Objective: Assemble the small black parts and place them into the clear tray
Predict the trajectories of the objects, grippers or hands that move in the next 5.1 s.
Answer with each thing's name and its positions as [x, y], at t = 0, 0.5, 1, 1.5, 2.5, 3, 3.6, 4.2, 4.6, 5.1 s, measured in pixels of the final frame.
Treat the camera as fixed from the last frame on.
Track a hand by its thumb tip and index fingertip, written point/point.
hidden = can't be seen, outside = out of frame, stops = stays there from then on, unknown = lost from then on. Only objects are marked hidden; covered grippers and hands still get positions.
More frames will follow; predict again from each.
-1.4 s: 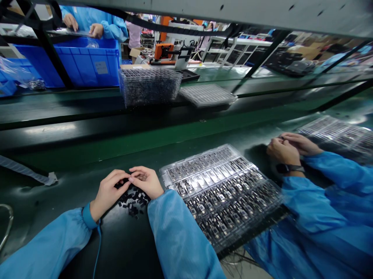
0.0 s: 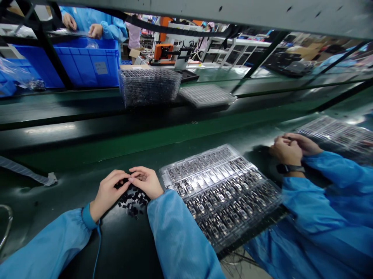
right hand: [129, 180]/[129, 170] [129, 179]/[129, 170] [129, 180]/[129, 171] [129, 179]/[129, 170] [128, 180]/[128, 170] [128, 179]/[130, 170] [143, 166]/[146, 164] [136, 169]/[137, 166] stops

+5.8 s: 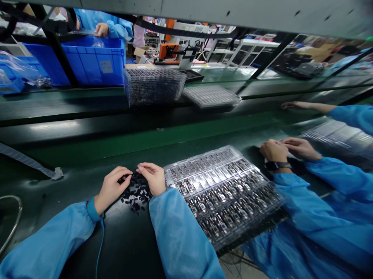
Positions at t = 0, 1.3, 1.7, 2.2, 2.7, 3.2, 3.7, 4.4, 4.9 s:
small metal and black component: [160, 129] [160, 129] [160, 129] [160, 129] [160, 129] [160, 129] [135, 134] [120, 163] [132, 168]
left hand: [129, 175]/[132, 175] [129, 176]/[132, 175] [129, 176]/[132, 175] [129, 176]/[132, 175] [129, 176]/[132, 175] [120, 148]/[120, 142] [132, 136]/[131, 134] [117, 155]/[118, 153] [134, 167]/[136, 161]

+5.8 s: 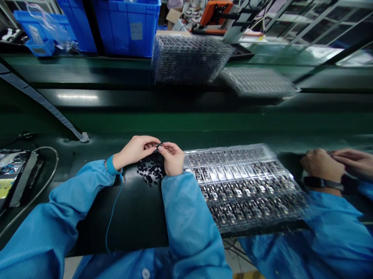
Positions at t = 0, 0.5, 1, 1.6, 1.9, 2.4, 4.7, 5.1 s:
small metal and black component: [159, 146] [160, 148] hidden [162, 170] [215, 170] [215, 177] hidden hidden
left hand: [155, 148]/[161, 144] [156, 149]/[162, 146] [149, 135]/[146, 126] [161, 151]/[157, 136] [146, 134]/[144, 125] [143, 136]/[145, 128] [153, 164]/[153, 160] [153, 160]/[153, 159]
right hand: [158, 147]/[163, 144] [158, 148]/[163, 144] [147, 152]/[149, 147] [167, 159]/[163, 160] [215, 171]/[214, 177] [217, 176]/[218, 185] unknown

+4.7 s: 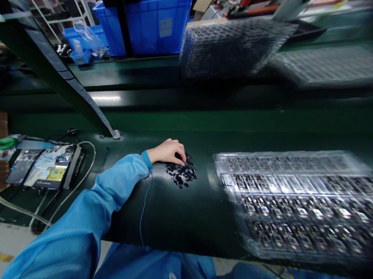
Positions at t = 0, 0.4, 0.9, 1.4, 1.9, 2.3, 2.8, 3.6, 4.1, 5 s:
left hand: [183, 165]/[184, 162] [184, 161]/[184, 160] [185, 159]/[184, 158] [188, 147]/[184, 143] [188, 149]/[185, 144] [188, 151]/[185, 148] [188, 149]/[186, 147] [188, 150]/[185, 150] [189, 151]/[184, 150] [184, 144]/[179, 146]

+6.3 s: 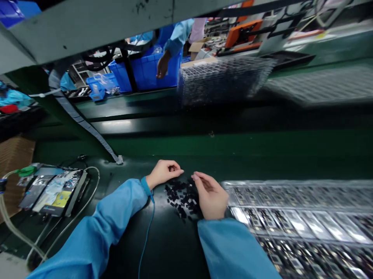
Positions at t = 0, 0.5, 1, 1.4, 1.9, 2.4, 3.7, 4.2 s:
left hand: [184, 172]/[180, 172] [184, 171]/[180, 171] [146, 146]/[147, 144] [134, 163]/[137, 161] [133, 168]/[136, 165] [136, 177]/[141, 177] [144, 193]/[148, 191] [153, 170]/[159, 168]

